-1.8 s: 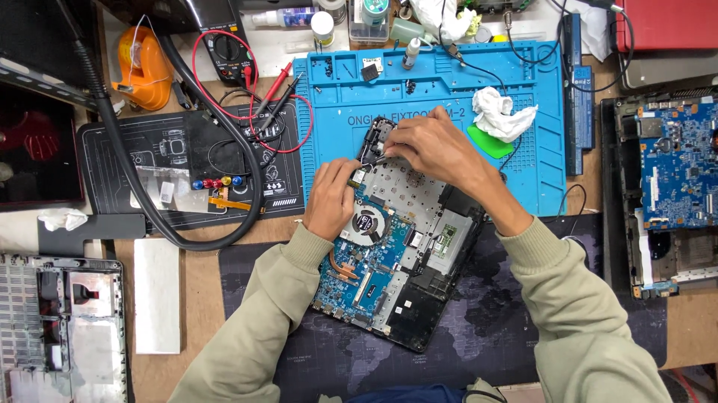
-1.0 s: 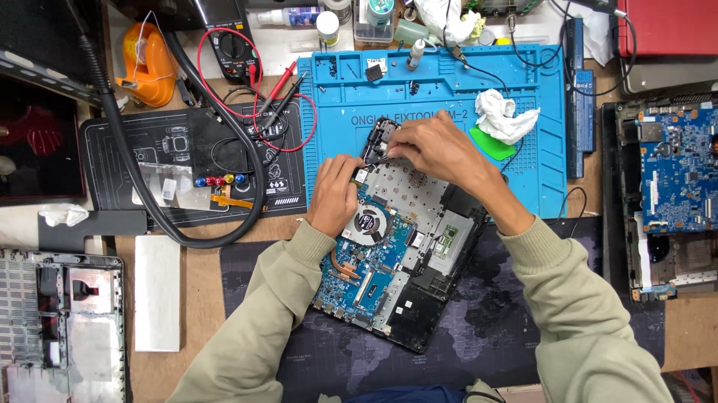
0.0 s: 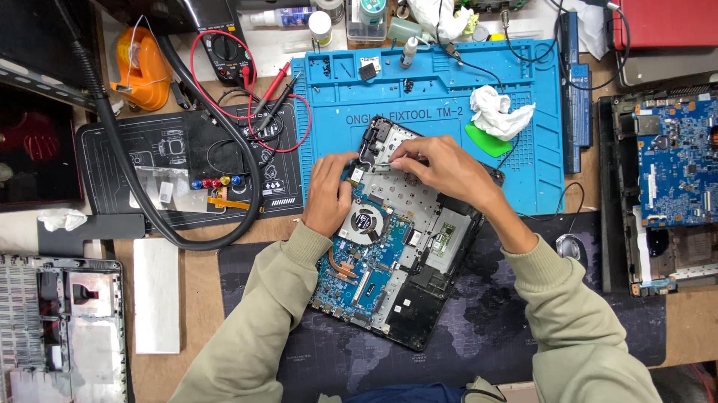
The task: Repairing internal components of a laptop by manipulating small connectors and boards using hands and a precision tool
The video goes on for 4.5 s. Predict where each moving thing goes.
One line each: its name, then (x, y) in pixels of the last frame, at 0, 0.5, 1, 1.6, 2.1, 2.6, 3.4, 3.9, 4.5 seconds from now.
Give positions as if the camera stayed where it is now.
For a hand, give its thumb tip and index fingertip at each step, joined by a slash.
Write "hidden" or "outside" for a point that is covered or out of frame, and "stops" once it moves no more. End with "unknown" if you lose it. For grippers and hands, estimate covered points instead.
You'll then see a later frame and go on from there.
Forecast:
metal tweezers: (393, 165) (393, 166) (388, 170) (385, 171) (394, 162) (407, 157) (411, 157) (408, 165) (402, 163)
left hand: (337, 182)/(358, 158) (340, 180)/(351, 166) (341, 177)/(351, 170) (352, 171)/(356, 169) (346, 167)/(349, 168) (344, 165)/(349, 168) (347, 145)/(351, 146) (332, 137)/(336, 138) (348, 157)/(343, 139)
right hand: (396, 163)/(391, 166) (396, 167)/(393, 172) (390, 170)/(387, 173) (378, 171)/(374, 174) (392, 161)/(386, 164) (405, 157)/(401, 156) (408, 158)/(405, 157) (405, 166)/(402, 167) (399, 163)/(395, 165)

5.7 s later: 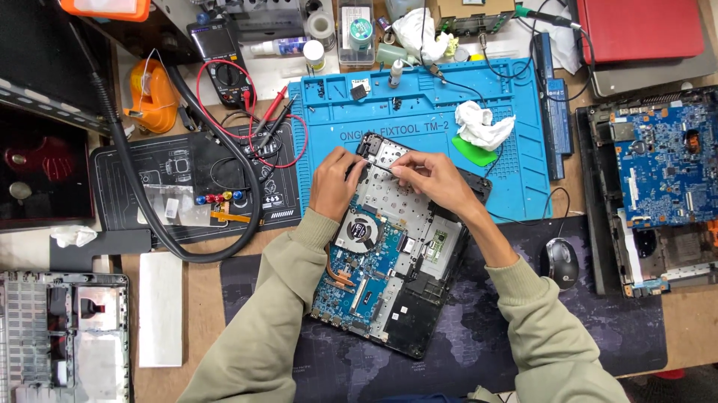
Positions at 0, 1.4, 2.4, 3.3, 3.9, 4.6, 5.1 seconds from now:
left hand: (364, 160)/(362, 163) (354, 167)/(354, 166) (351, 167)/(353, 167) (356, 168)/(353, 169) (351, 169)/(349, 170) (358, 164)/(358, 167) (358, 164)/(359, 166)
right hand: (396, 172)/(391, 171) (386, 181)/(377, 172) stops

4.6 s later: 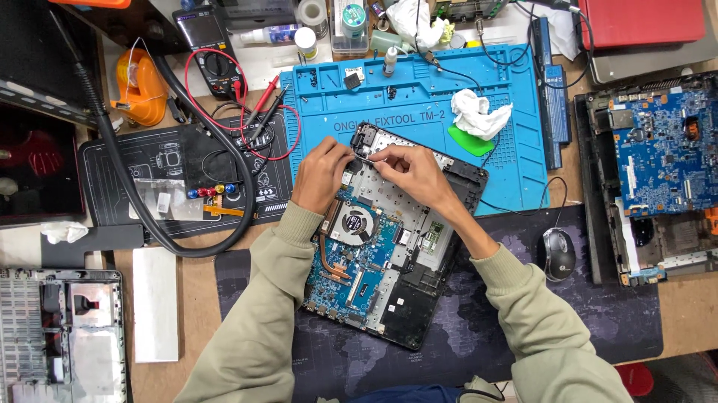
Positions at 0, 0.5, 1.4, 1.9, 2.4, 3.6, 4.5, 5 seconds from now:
metal tweezers: (380, 165) (380, 164) (380, 166) (379, 167) (378, 167) (393, 149) (402, 140) (398, 143)
right hand: (380, 167)/(371, 161) (381, 168)/(371, 162) (381, 168)/(371, 162) (380, 170)/(371, 164) (379, 171)/(371, 165) (394, 155)/(383, 140) (380, 148)/(376, 141) (376, 149)/(378, 145)

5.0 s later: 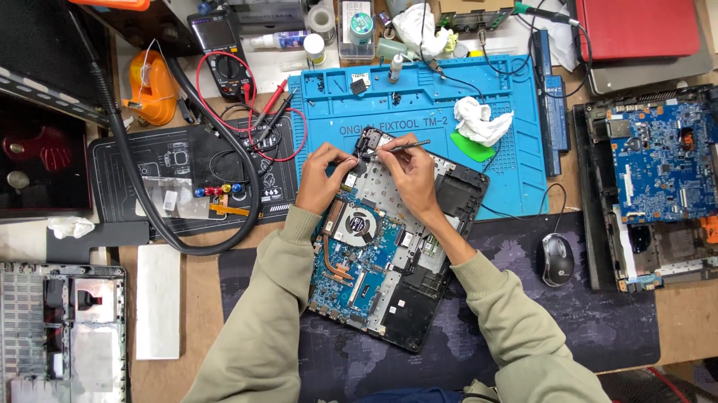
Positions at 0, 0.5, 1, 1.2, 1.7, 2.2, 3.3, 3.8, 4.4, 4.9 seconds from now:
metal tweezers: (403, 147) (405, 147) (395, 156) (391, 159) (393, 159) (396, 156) (394, 159) (395, 160) (393, 166) (393, 167)
right hand: (381, 152)/(382, 148) (384, 151)/(384, 147) (376, 157)/(376, 154) (374, 158)/(374, 156) (377, 156)/(376, 155) (379, 157)/(379, 154) (374, 161)/(375, 157) (375, 162)/(376, 157) stops

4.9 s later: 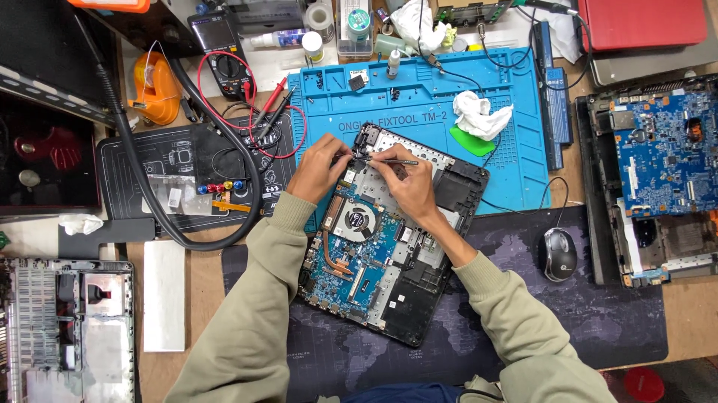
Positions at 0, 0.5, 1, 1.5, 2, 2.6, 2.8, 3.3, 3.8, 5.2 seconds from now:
left hand: (350, 157)/(349, 154) (353, 153)/(357, 158) (351, 158)/(354, 158) (348, 161)/(353, 157) (345, 158)/(351, 156) (350, 157)/(352, 158) (352, 159)/(356, 158) (345, 165)/(351, 166) (343, 169)/(350, 161) (361, 177)/(357, 175)

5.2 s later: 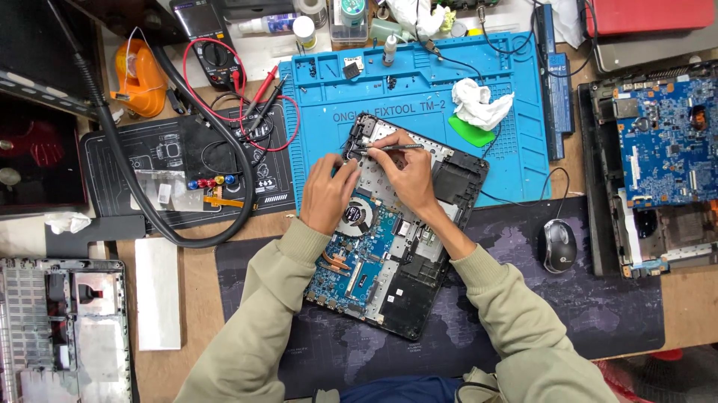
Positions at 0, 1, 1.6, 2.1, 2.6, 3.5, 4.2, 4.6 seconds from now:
left hand: (358, 170)/(353, 167) (346, 148)/(344, 139) (352, 147)/(351, 145) (352, 151)/(351, 149) (354, 149)/(353, 149) (343, 151)/(349, 153) stops

